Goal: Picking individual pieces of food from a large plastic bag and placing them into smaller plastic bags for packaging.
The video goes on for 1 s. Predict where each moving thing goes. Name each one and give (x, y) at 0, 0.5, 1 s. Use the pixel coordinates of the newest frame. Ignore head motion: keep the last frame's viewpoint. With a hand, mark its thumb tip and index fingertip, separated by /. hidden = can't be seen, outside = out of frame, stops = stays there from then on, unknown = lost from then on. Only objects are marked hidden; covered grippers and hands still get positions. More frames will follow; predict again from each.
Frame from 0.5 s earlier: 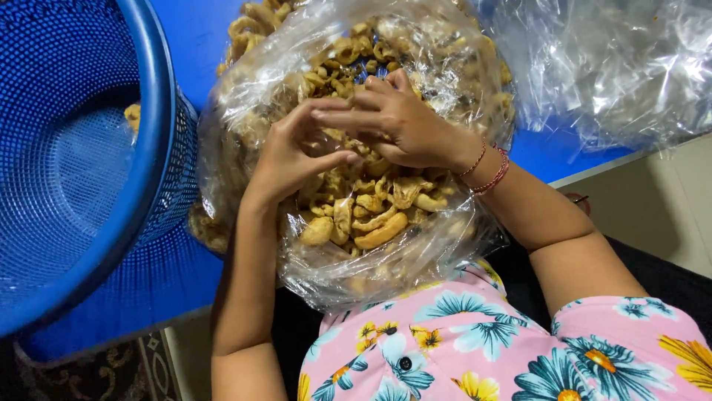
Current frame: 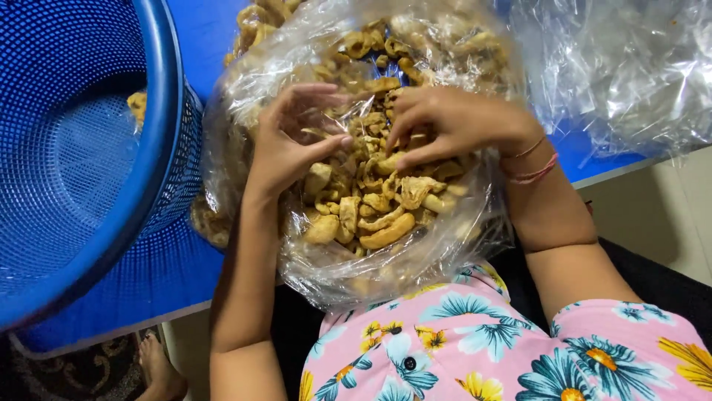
small clear plastic bag: (332, 125) (337, 131) (342, 138)
golden fried pork rind piece: (390, 163) (411, 55) (398, 101)
left hand: (351, 137)/(335, 93) (355, 152)/(341, 102) (360, 159)/(355, 114)
right hand: (402, 166)/(394, 151) (424, 69)/(419, 69) (414, 91)/(399, 89)

